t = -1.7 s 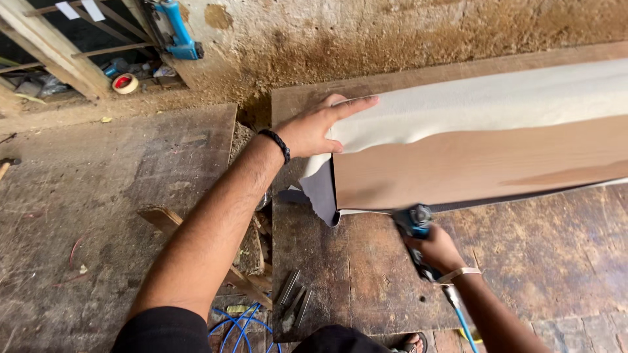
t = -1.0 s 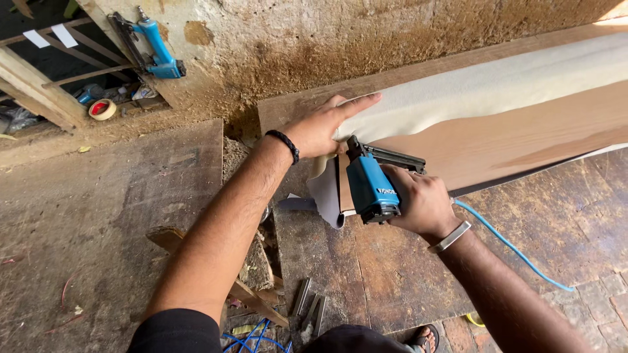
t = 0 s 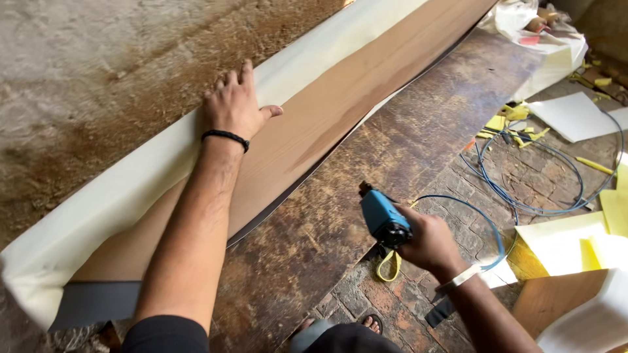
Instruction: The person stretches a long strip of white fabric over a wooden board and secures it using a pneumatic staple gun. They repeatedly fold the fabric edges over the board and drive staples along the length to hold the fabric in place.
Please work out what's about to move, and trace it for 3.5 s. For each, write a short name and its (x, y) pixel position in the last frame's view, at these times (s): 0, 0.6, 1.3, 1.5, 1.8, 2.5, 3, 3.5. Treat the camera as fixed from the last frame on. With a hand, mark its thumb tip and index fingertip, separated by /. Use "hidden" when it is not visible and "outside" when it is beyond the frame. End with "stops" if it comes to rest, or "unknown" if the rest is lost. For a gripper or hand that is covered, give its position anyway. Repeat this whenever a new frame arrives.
blue pneumatic staple gun: (385, 216) (483, 112) (540, 28) (496, 44) (462, 69) hidden hidden hidden
long white fabric strip: (265, 86) (349, 1) outside outside outside outside outside outside
long wooden board: (314, 118) (398, 39) outside outside outside outside outside outside
left hand: (283, 113)/(244, 57) (414, 13)/outside outside outside outside outside outside outside
right hand: (391, 237)/(390, 204) (494, 129)/(488, 105) (547, 41)/(544, 32) (510, 58)/(498, 35) (475, 77)/(453, 67) outside outside outside

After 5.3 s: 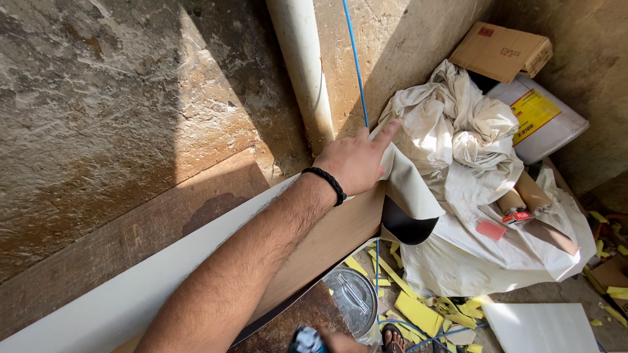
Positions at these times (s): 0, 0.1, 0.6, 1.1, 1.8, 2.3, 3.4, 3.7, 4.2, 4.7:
blue pneumatic staple gun: hidden (347, 300) (412, 211) (398, 222) outside outside outside outside stops
long white fabric strip: (162, 275) (163, 272) (169, 271) (158, 292) (193, 277) outside outside outside outside outside
long wooden board: (304, 255) (306, 253) (302, 263) (292, 277) (228, 333) outside outside outside outside outside
left hand: (381, 173)/(392, 120) (379, 175)/(391, 121) (362, 184)/(384, 130) (347, 204)/(371, 136) (182, 320)/(138, 269) outside outside outside outside outside

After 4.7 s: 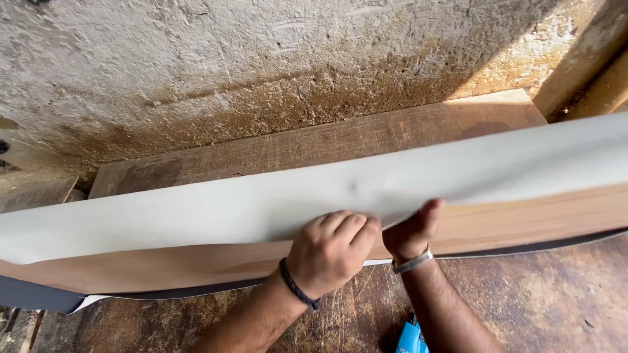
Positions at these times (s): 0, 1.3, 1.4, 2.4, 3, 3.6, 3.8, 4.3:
blue pneumatic staple gun: (412, 339) (412, 339) (412, 339) (406, 243) (420, 289) (406, 305) stops
long white fabric strip: (324, 193) (405, 167) (409, 169) (417, 165) (385, 170) (402, 179) (396, 181) (382, 168)
long wooden board: (275, 263) (336, 229) (338, 230) (340, 237) (373, 216) (399, 224) (395, 221) (395, 211)
left hand: (380, 219)/(376, 215) (372, 206)/(406, 192) (373, 203)/(409, 190) (372, 203)/(413, 186) (407, 147)/(400, 140) (409, 147)/(404, 163) (437, 145)/(435, 151) (499, 167)/(546, 135)
right hand: (442, 196)/(404, 174) (385, 231)/(376, 239) (387, 303)/(399, 298) (404, 263)/(416, 227) (410, 295)/(425, 273) (561, 150)/(546, 156) (560, 172)/(554, 157) (544, 183)/(532, 174)

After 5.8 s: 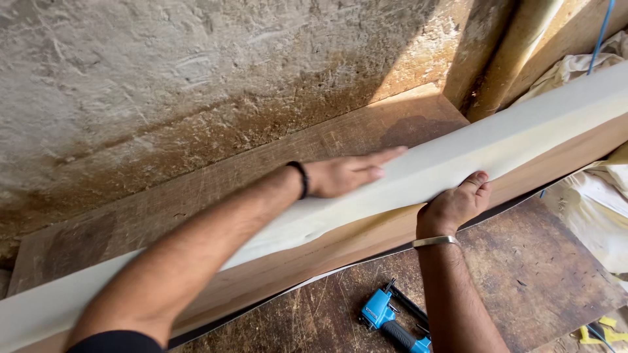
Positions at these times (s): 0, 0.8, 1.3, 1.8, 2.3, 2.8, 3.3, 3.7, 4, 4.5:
blue pneumatic staple gun: (391, 316) (395, 304) (488, 221) (445, 222) (390, 242) (424, 281) stops
long white fabric strip: (324, 211) (356, 175) (350, 177) (344, 196) (308, 190) (392, 160) (421, 151) (472, 151) (407, 152) (373, 155)
long wooden board: (324, 253) (392, 227) (386, 229) (357, 239) (332, 245) (399, 206) (435, 192) (461, 180) (419, 190) (421, 197)
left hand: (381, 173)/(398, 157) (434, 173)/(474, 158) (435, 169)/(472, 160) (413, 166)/(424, 133) (427, 159)/(433, 122) (454, 108)/(435, 124) (456, 109)/(447, 126) (556, 100)/(558, 79) (440, 102)/(419, 125) (524, 121)/(541, 96)
right hand: (486, 175)/(472, 166) (391, 324)/(399, 292) (463, 234)/(466, 216) (424, 235)/(430, 224) (378, 261)/(387, 259) (460, 244)/(455, 222) (578, 91)/(563, 109) (596, 104)/(569, 100) (595, 101)/(566, 110) (574, 111)/(548, 117)

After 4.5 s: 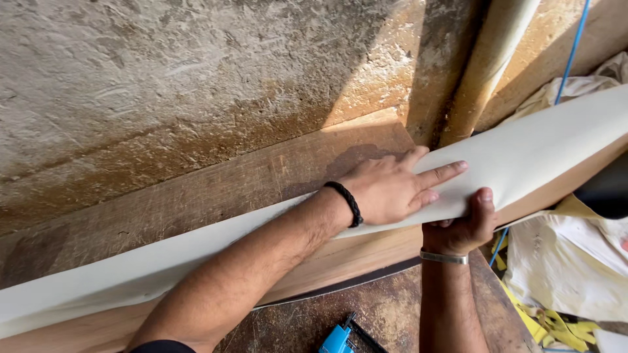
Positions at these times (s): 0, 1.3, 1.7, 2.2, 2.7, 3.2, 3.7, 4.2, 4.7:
blue pneumatic staple gun: (343, 338) (461, 264) (476, 243) (359, 268) (415, 317) (435, 316) (336, 347) (186, 307) (197, 278)
long white fabric strip: (275, 218) (304, 200) (297, 204) (258, 210) (339, 214) (260, 257) (198, 259) (119, 276) (173, 162)
long wooden board: (319, 267) (347, 237) (348, 228) (329, 232) (326, 232) (280, 256) (256, 240) (170, 238) (170, 238)
left hand: (428, 197)/(454, 170) (423, 189)/(463, 176) (425, 185)/(468, 174) (431, 168)/(467, 161) (435, 178)/(434, 137) (369, 224)/(333, 182) (185, 276)/(159, 253) (125, 306)/(94, 277) (175, 305)/(142, 288)
right hand: (484, 192)/(462, 191) (435, 286)/(441, 263) (446, 251)/(451, 230) (350, 280)/(362, 282) (410, 334)/(418, 324) (428, 336)/(434, 335) outside/(332, 334) (195, 291)/(197, 269) (202, 262)/(206, 255)

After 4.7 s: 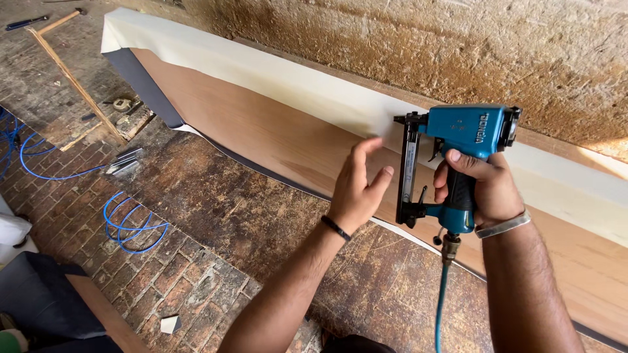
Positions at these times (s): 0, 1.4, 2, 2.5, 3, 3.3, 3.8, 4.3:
blue pneumatic staple gun: (461, 157) (250, 179) (225, 178) (234, 190) (306, 233) (349, 271) outside outside
strip of metal staples: (127, 170) (127, 170) (162, 177) (151, 141) hidden hidden hidden hidden
left hand: (388, 168)/(377, 138) (180, 193)/(184, 194) (168, 186)/(164, 183) (190, 168)/(195, 162) (254, 202)/(272, 189) (293, 209)/(308, 230) (438, 305)/(426, 338) (595, 330)/(604, 322)
right hand: (453, 152)/(448, 152) (251, 176)/(250, 172) (227, 177)/(227, 173) (234, 193)/(234, 184) (321, 251)/(322, 239) (353, 286)/(357, 273) outside outside

